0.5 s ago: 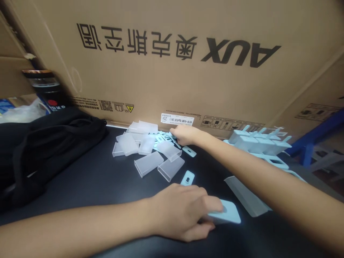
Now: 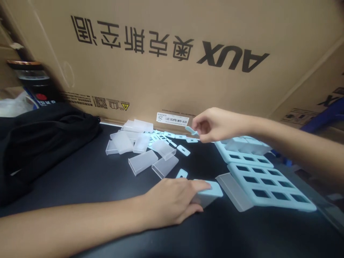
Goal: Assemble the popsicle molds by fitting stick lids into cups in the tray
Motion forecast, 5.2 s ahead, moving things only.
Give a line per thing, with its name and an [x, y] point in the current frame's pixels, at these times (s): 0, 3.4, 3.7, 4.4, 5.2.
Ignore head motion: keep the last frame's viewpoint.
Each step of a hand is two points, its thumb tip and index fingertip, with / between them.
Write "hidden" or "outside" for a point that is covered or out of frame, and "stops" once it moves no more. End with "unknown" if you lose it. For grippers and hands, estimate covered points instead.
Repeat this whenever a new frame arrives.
translucent popsicle cup: [203, 199] [270, 157] stops
light blue slotted lid: [210, 188] [277, 153] stops
light blue popsicle stick: [192, 130] hidden hidden [282, 148] [282, 148]
translucent popsicle cup: [234, 191] [234, 191] [234, 191] [218, 176] [205, 184]
light blue slotted lid: [182, 174] [187, 173] [193, 178] [194, 190] [191, 193]
left hand: [201, 209]/[207, 186] [194, 199]/[192, 196] [190, 198]/[194, 198] [193, 199]/[193, 186] [193, 199]/[193, 183]
right hand: [202, 140]/[198, 137] [294, 147]/[282, 153] unknown

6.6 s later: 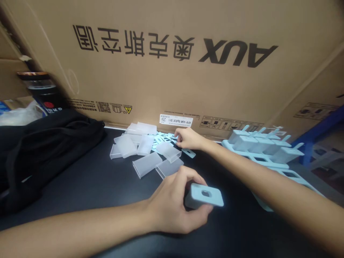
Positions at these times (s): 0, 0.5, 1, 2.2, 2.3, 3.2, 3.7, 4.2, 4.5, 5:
translucent popsicle cup: [193, 200] [199, 199] [202, 198] [270, 152] [273, 154] [267, 154] stops
light blue slotted lid: [207, 194] [209, 192] [208, 189] [281, 146] [282, 148] [273, 149] stops
light blue popsicle stick: [174, 138] [208, 145] [231, 185] [287, 141] [289, 143] [283, 144] [279, 144] stops
translucent popsicle cup: [169, 168] [169, 168] [169, 168] [169, 168] [169, 168] [169, 168] [169, 168] [169, 167] [185, 174] [203, 195]
light blue slotted lid: [189, 152] [189, 152] [189, 152] [189, 152] [189, 152] [189, 152] [189, 152] [195, 157] [198, 155] [209, 173]
left hand: [209, 208]/[199, 184] [208, 210]/[201, 185] [210, 211]/[205, 190] [208, 204]/[206, 195] [207, 204]/[206, 196] [204, 205]/[205, 203] [202, 208]/[203, 208] [201, 206]/[197, 197] [203, 209]/[201, 199] [196, 201]/[210, 194]
right hand: [179, 145]/[175, 139] [222, 149]/[219, 149] [257, 188]/[244, 196] [278, 137]/[282, 143] [283, 126]/[286, 136] [287, 118]/[288, 125] [201, 146]/[201, 145] [198, 162]/[198, 157] [203, 158]/[203, 157] [209, 177]/[218, 180]

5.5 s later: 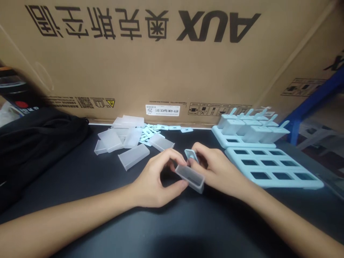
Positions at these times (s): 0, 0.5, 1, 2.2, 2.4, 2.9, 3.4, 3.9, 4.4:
translucent popsicle cup: [190, 178] [188, 167] [187, 166] [186, 166] [186, 167] [182, 170] [185, 172] [188, 180] [192, 178]
light blue slotted lid: [191, 156] [189, 155] [189, 154] [187, 159] [188, 160] [184, 155] [195, 175] [193, 170] [194, 166]
left hand: [185, 182]/[185, 168] [185, 171]/[178, 158] [185, 171]/[179, 156] [187, 171]/[181, 162] [186, 170]/[186, 161] [181, 161]/[184, 154] [191, 182]/[198, 175] [190, 181]/[196, 169] [187, 179]/[194, 166]
right hand: [190, 161]/[198, 164] [204, 161]/[194, 158] [206, 163]/[196, 157] [203, 168]/[194, 163] [203, 168]/[195, 165] [199, 163]/[194, 164] [183, 131]/[179, 129] [160, 128]/[157, 129] [189, 129]/[184, 131]

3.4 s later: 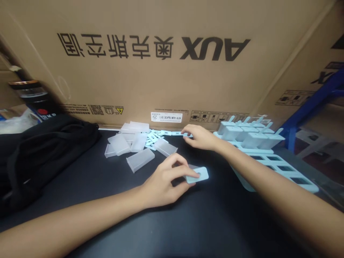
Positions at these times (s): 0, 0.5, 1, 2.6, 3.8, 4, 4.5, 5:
translucent popsicle cup: [188, 173] [188, 179] [192, 178] [208, 174] [239, 140] stops
light blue slotted lid: [197, 175] [192, 169] [193, 167] [219, 166] [245, 132] [243, 134] stops
light blue popsicle stick: hidden hidden [179, 133] [224, 161] [248, 125] [247, 128] stops
translucent popsicle cup: [166, 148] [166, 148] [166, 148] [166, 148] [166, 148] [166, 148] [168, 148] [185, 174]
left hand: [193, 182]/[200, 176] [192, 180]/[197, 171] [190, 180]/[196, 168] [191, 182]/[195, 153] [192, 187]/[197, 183] [191, 187]/[196, 183] [189, 183]/[188, 169] [194, 197]/[199, 194]
right hand: [185, 137]/[182, 135] [164, 133]/[161, 134] [191, 135]/[186, 136] [221, 173]/[207, 161] [250, 136]/[248, 121] [252, 138]/[242, 133] [249, 137]/[243, 128] [196, 146]/[192, 136]

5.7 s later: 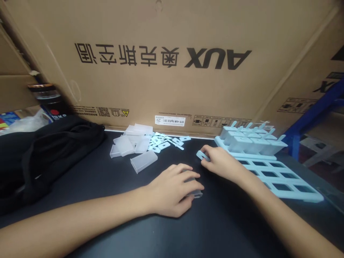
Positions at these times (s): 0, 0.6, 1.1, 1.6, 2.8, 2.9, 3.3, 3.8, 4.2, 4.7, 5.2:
translucent popsicle cup: [192, 188] [181, 168] [180, 178] [183, 196] [182, 169] [183, 169] [186, 171] [188, 171] [203, 174] [229, 164] [249, 157]
light blue slotted lid: [202, 156] [192, 161] [186, 177] [190, 195] [188, 159] [186, 159] [188, 160] [190, 161] [207, 166] [236, 156] [257, 150]
light blue popsicle stick: [177, 144] [177, 144] [177, 144] [177, 144] [205, 144] [206, 146] [204, 155] [205, 154] [211, 159] [242, 151] [265, 146]
left hand: [192, 197]/[202, 189] [197, 189]/[183, 154] [197, 192]/[189, 171] [193, 205]/[191, 188] [185, 168]/[184, 156] [186, 169]/[181, 158] [187, 174]/[181, 159] [188, 174]/[191, 162] [193, 184]/[186, 163] [188, 182]/[190, 178] [186, 184]/[191, 183]
right hand: [204, 159]/[203, 156] [193, 164]/[194, 165] [185, 174]/[192, 187] [193, 161]/[189, 158] [207, 144]/[214, 141] [210, 146]/[217, 141] [209, 157]/[209, 146] [208, 157]/[207, 144] [210, 172]/[204, 162] unknown

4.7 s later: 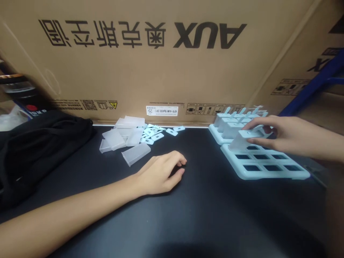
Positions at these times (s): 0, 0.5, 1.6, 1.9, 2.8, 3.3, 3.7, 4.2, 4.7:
translucent popsicle cup: [222, 150] [242, 141] stops
light blue slotted lid: [228, 142] [250, 134] [246, 134] stops
light blue popsicle stick: [236, 134] [259, 128] hidden hidden hidden hidden hidden hidden hidden
translucent popsicle cup: [114, 139] [114, 139] [116, 137] [129, 135] [190, 151] [207, 145] [203, 149] [198, 159] [196, 160]
light blue slotted lid: [171, 132] [171, 132] [171, 132] [171, 132] [176, 132] [189, 155] [190, 169] stops
left hand: [181, 171]/[184, 166] [180, 173]/[184, 172] [108, 146]/[121, 132] [125, 143]/[129, 131] [176, 133]/[177, 126] [187, 159]/[193, 157] [189, 175]/[194, 163] [190, 176]/[186, 157] [190, 174]/[186, 162]

